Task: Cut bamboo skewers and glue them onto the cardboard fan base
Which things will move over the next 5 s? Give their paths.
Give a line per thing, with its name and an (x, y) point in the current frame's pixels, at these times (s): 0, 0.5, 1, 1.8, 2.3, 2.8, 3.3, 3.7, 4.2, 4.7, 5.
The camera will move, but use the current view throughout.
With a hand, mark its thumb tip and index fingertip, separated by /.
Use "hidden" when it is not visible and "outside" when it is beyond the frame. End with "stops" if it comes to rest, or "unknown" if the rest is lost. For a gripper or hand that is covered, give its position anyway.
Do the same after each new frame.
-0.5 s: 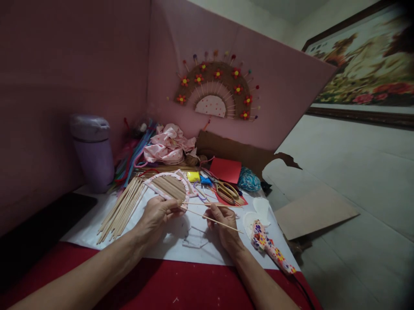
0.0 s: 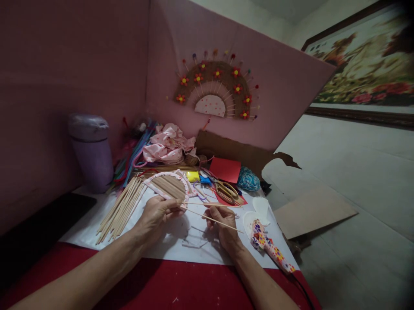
left hand: (183, 201)/(180, 201) (183, 200)/(179, 202) (182, 200)/(179, 200) (182, 199)/(179, 200) (182, 200)/(179, 201) (182, 201)/(180, 201) (183, 200)/(180, 201) (182, 201)/(180, 201) (181, 198)/(177, 197) (185, 196)/(180, 191) (186, 194)/(183, 193)
right hand: (210, 207)/(204, 206) (214, 205)/(207, 202) (216, 206)/(209, 203) (204, 212)/(201, 205) (202, 214)/(198, 210) (200, 215)/(197, 211) (199, 216)/(195, 213) (198, 216)/(195, 213) (225, 194)/(221, 201) (215, 202)/(211, 203) (216, 201)/(211, 201)

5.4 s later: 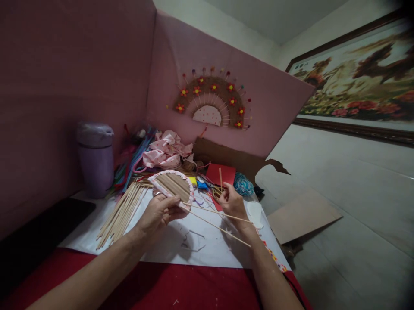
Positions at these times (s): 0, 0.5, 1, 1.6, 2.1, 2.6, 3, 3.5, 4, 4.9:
semicircular cardboard fan base with pink trim and skewers: (173, 186) (173, 191) (173, 192) (170, 191) (167, 192) (168, 193) (167, 193) (167, 193) (166, 193) (162, 188)
bamboo skewer: (221, 183) (221, 202) (214, 203) (210, 203) (210, 206) (211, 206) (210, 207) (210, 207) (210, 208) (206, 197)
left hand: (183, 197)/(181, 198) (184, 203)/(181, 203) (184, 202)/(181, 202) (184, 199)/(182, 201) (184, 201)/(182, 198) (185, 203)/(181, 200) (185, 204)/(181, 200) (182, 206)/(180, 205) (181, 206)/(178, 207) (175, 200)/(173, 197)
right hand: (223, 194)/(220, 187) (214, 201)/(216, 203) (212, 202)/(214, 204) (209, 203)/(211, 206) (207, 206)/(208, 208) (206, 206)/(207, 208) (206, 207)/(207, 209) (205, 207)/(206, 210) (205, 208)/(206, 210) (203, 207)/(200, 210)

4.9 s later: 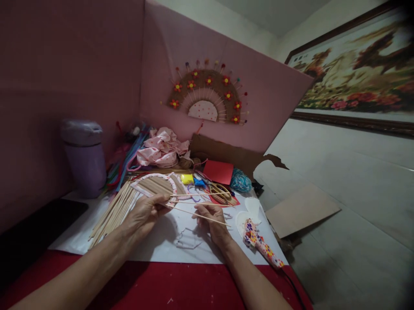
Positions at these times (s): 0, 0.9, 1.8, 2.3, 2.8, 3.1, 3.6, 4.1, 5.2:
semicircular cardboard fan base with pink trim and skewers: (155, 186) (148, 179) (146, 180) (149, 183) (148, 182) (149, 186) (148, 186) (150, 185) (151, 183)
bamboo skewer: (201, 195) (195, 188) (189, 190) (197, 194) (197, 190) (196, 186) (194, 188) (196, 190) (197, 194)
left hand: (169, 198)/(167, 196) (167, 191)/(164, 187) (165, 192)/(163, 186) (167, 195)/(163, 192) (166, 193)/(163, 192) (163, 195)/(160, 192) (163, 195)/(160, 193) (165, 196)/(162, 194) (159, 184)/(163, 183)
right hand: (198, 205)/(195, 208) (199, 206)/(196, 208) (196, 210)/(193, 218) (194, 213)/(192, 218) (196, 213)/(192, 217) (195, 212)/(192, 218) (195, 213)/(191, 219) stops

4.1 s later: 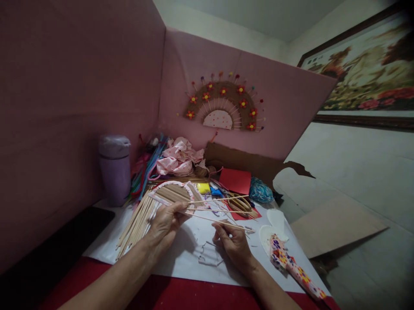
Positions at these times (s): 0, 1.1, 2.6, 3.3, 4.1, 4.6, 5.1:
semicircular cardboard fan base with pink trim and skewers: (172, 194) (173, 192) (182, 195) (177, 192) (178, 192) (221, 198) (246, 203)
bamboo skewer: (218, 200) (218, 204) (235, 203) (222, 196) (222, 202) (277, 211) (292, 207)
floral-patterned hot glue gun: (288, 262) (288, 262) (288, 262) (288, 262) (293, 252) (287, 251) (288, 248)
left hand: (187, 205)/(184, 204) (181, 193)/(184, 192) (196, 204)/(191, 212) (185, 195)/(181, 197) (188, 197)/(183, 198) (222, 198)/(229, 200) (249, 203)/(258, 208)
right hand: (216, 226)/(214, 235) (215, 226)/(211, 232) (216, 227)/(212, 232) (281, 203)/(277, 199) (296, 260)/(292, 250) (292, 259)/(284, 247) (294, 257)/(285, 245)

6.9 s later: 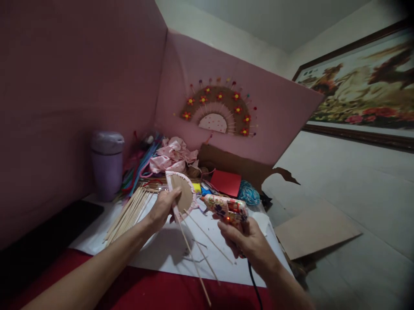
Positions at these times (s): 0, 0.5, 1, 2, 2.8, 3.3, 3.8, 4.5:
semicircular cardboard fan base with pink trim and skewers: (181, 189) (182, 194) (183, 196) (184, 197) stops
bamboo skewer: (208, 238) (201, 260) (201, 262) (202, 265) stops
floral-patterned hot glue gun: (228, 211) (208, 214) (204, 217) (207, 220) (210, 221) (213, 221) stops
left hand: (184, 190)/(186, 199) (184, 194)/(186, 199) (185, 196)/(187, 202) (187, 197)/(189, 206) stops
right hand: (219, 219)/(218, 227) (202, 224)/(202, 227) (199, 228)/(195, 230) (202, 229)/(198, 230) (205, 230)/(202, 235) (208, 230)/(204, 233) stops

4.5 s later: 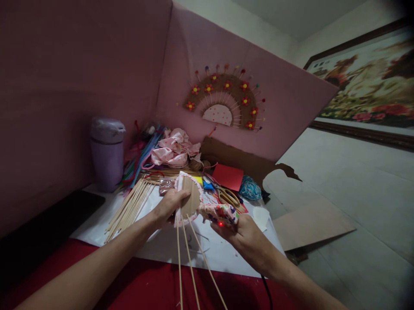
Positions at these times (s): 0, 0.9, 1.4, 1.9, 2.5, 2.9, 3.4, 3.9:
floral-patterned hot glue gun: (220, 214) (220, 213) (220, 213) (222, 210) (216, 218) (218, 217) (221, 214) (218, 224)
right hand: (214, 223)/(209, 225) (214, 221)/(209, 223) (214, 222)/(209, 223) (214, 217)/(210, 217) (211, 227)/(206, 231) (212, 225)/(209, 229) (214, 221)/(211, 228) (211, 231)/(209, 237)

